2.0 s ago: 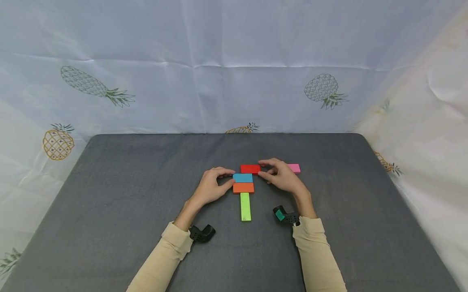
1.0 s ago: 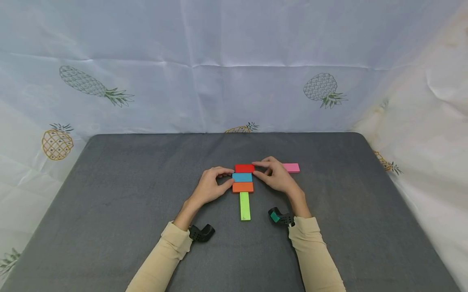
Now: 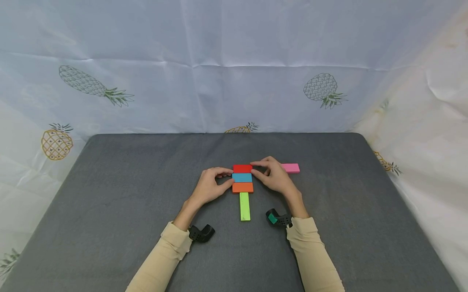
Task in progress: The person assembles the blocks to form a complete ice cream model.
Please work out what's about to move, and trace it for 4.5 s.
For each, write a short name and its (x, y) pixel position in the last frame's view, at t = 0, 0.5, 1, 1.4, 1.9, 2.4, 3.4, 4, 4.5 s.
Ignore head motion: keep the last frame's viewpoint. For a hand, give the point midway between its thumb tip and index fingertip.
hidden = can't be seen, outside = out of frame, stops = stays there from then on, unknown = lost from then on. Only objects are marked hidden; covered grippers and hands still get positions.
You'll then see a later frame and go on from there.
left hand: (233, 178) (233, 178) (232, 177) (233, 170) stops
right hand: (252, 170) (252, 170) (251, 170) (251, 170) (252, 169) (250, 169) (254, 170) (281, 163) (289, 164)

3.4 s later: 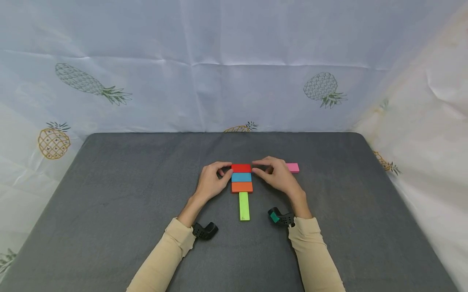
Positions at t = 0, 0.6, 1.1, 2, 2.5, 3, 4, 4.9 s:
pink rectangular block: (291, 167) (291, 167) (291, 167) (291, 167) (288, 169) (288, 168) (282, 166) (265, 162)
right hand: (253, 169) (281, 163) (289, 164) (291, 168) (293, 170) (293, 170) (285, 168) (268, 165)

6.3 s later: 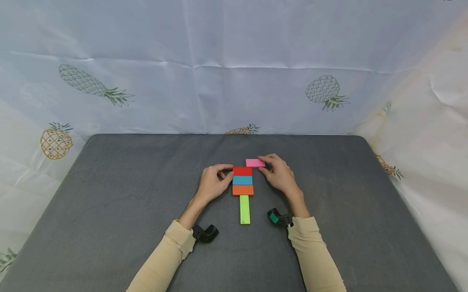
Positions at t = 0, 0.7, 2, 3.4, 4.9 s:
pink rectangular block: (255, 163) (255, 163) (250, 163) (242, 163) (242, 163)

